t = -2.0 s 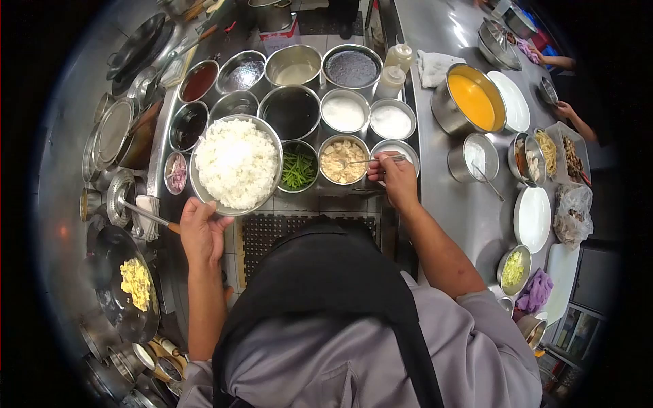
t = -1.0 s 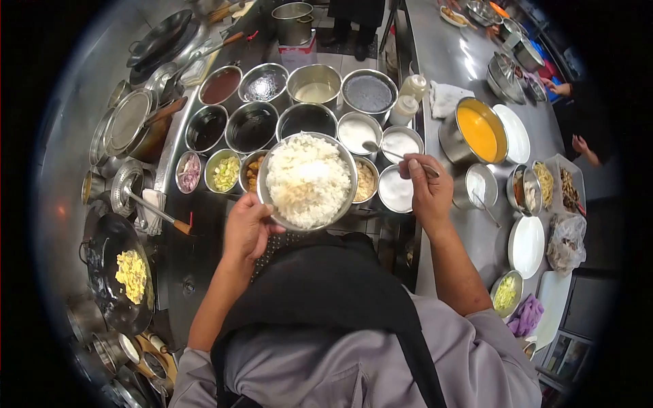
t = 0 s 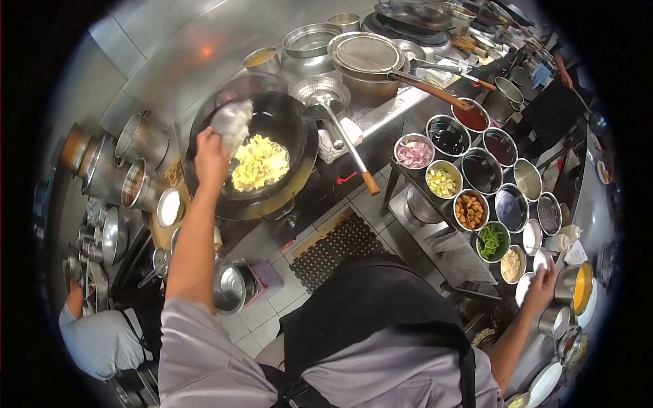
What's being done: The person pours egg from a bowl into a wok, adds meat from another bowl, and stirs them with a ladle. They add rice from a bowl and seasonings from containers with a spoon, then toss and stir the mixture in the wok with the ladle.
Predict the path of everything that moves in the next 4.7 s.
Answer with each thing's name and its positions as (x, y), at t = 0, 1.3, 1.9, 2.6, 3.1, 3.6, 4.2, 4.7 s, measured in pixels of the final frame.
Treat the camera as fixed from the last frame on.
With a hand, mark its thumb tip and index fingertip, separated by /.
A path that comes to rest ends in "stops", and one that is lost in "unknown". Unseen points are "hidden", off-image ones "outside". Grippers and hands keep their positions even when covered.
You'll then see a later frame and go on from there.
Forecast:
steel rice bowl: (231, 124) outside outside hidden hidden hidden hidden hidden
steel bowl of shredded lettuce: (517, 401) (517, 401) (512, 404) outside (520, 397) (520, 397) hidden hidden
round white plate: (544, 384) (544, 384) (544, 384) (522, 390) (505, 395) (505, 395) hidden hidden
black wok: (253, 156) (253, 156) (253, 156) (253, 156) (253, 156) (253, 156) (245, 154) (227, 111)
left hand: (222, 147)/(220, 143) (525, 403)/(529, 400) (518, 405)/(524, 404) (506, 404)/(507, 399) (498, 384)/(501, 380) (374, 255)/(379, 242) (284, 198)/(280, 194) (253, 137)/(246, 142)
right hand: (541, 268)/(548, 261) outside outside outside outside outside outside (323, 35)/(335, 75)

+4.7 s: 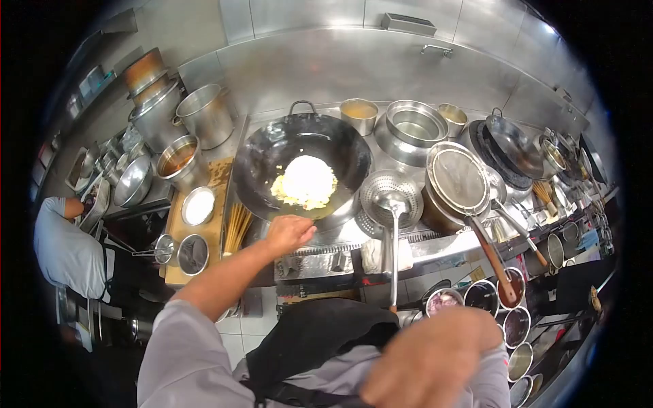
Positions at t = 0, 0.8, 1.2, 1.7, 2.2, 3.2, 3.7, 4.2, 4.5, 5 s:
long metal ladle with wooden handle: (395, 250) (408, 236) (341, 190) (336, 174) (339, 211) (339, 196) (340, 201) (336, 208) (335, 206) (335, 194)
left hand: (314, 230)/(305, 230) (315, 197)/(306, 203) (314, 198)/(305, 203) (312, 197)/(302, 202) (307, 211)/(298, 218) (306, 233)/(294, 238) (290, 215)/(288, 210) (309, 272)/(310, 267) (303, 285)/(304, 282) outside
right hand: outside (393, 288)/(406, 270) (347, 229)/(349, 215) (353, 206)/(350, 196) (371, 255)/(367, 237) (365, 246)/(363, 230) (348, 249)/(352, 232) (352, 250)/(356, 236) (355, 247)/(357, 231) (337, 229)/(337, 214)

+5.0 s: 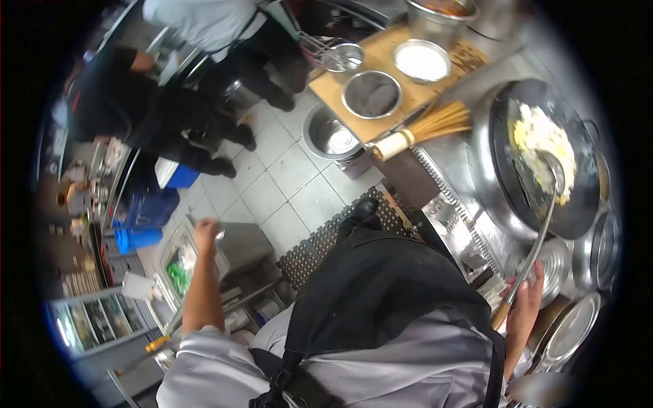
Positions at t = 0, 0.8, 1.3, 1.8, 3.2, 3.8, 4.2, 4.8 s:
black wok: (546, 161) (546, 161) (552, 158) (551, 149) (556, 170) (548, 168) (551, 168) (554, 169)
long metal ladle with wooden handle: (543, 230) (608, 192) (542, 111) (532, 124) (644, 219) (624, 190) (624, 194) hidden
left hand: (215, 223)/(216, 222) (522, 199)/(528, 184) (512, 210)/(523, 202) (529, 208)/(537, 207) (527, 240)/(513, 225) (506, 243)/(493, 229) (510, 245)/(498, 230) (523, 229)/(511, 214)
right hand: (525, 281)/(534, 262) (639, 202)/(645, 197) (492, 73)/(502, 58) (485, 50)/(495, 41) unknown

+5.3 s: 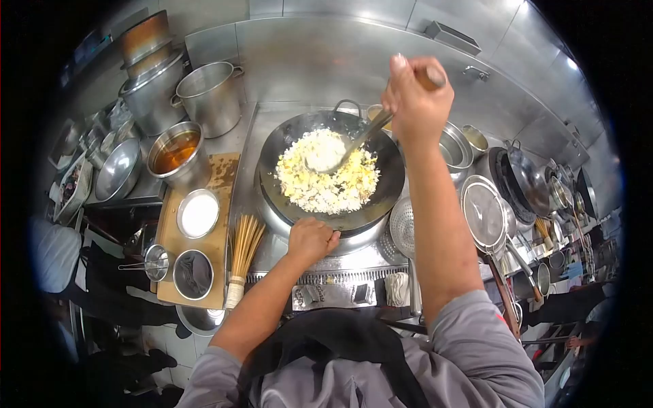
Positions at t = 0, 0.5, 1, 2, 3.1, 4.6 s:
long metal ladle with wooden handle: (367, 133) (358, 138) (372, 137) (347, 173) (385, 155) (384, 151)
right hand: (387, 64)/(394, 80) (355, 75)/(363, 88) (400, 88)/(403, 99) (363, 137)/(373, 146) (411, 106)/(415, 116) (401, 83)/(408, 95)

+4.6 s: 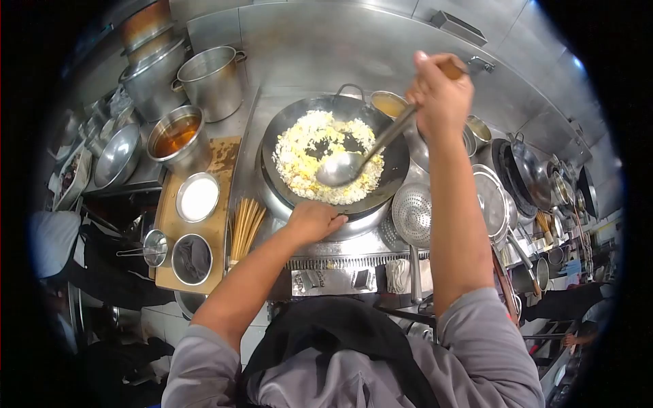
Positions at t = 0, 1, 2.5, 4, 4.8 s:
black wok: (336, 155) (336, 183) (336, 186) (330, 154) (327, 154)
long metal ladle with wooden handle: (390, 133) (421, 115) (411, 112) (360, 129) (344, 122)
left hand: (345, 220)/(328, 224) (354, 266)/(335, 268) (349, 269)/(331, 268) (339, 224)/(329, 225) (339, 224)/(329, 224)
right hand: (409, 64)/(416, 76) (452, 35)/(456, 50) (429, 24)/(435, 42) (386, 57)/(393, 65) (364, 63)/(372, 73)

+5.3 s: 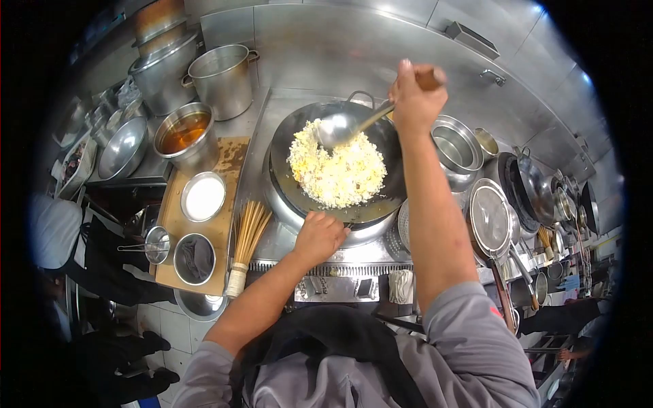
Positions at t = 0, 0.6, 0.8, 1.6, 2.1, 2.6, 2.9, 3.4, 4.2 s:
long metal ladle with wooden handle: (371, 119) (395, 145) (421, 163) (377, 135) (368, 132) (379, 158) (385, 197) (437, 155) (374, 131)
right hand: (389, 64)/(395, 73) (441, 103)/(444, 112) (456, 111)/(458, 122) (407, 88)/(411, 99) (381, 88)/(388, 100) (390, 107)/(395, 119) (400, 160)/(406, 169) (472, 122)/(474, 133) (382, 87)/(390, 94)

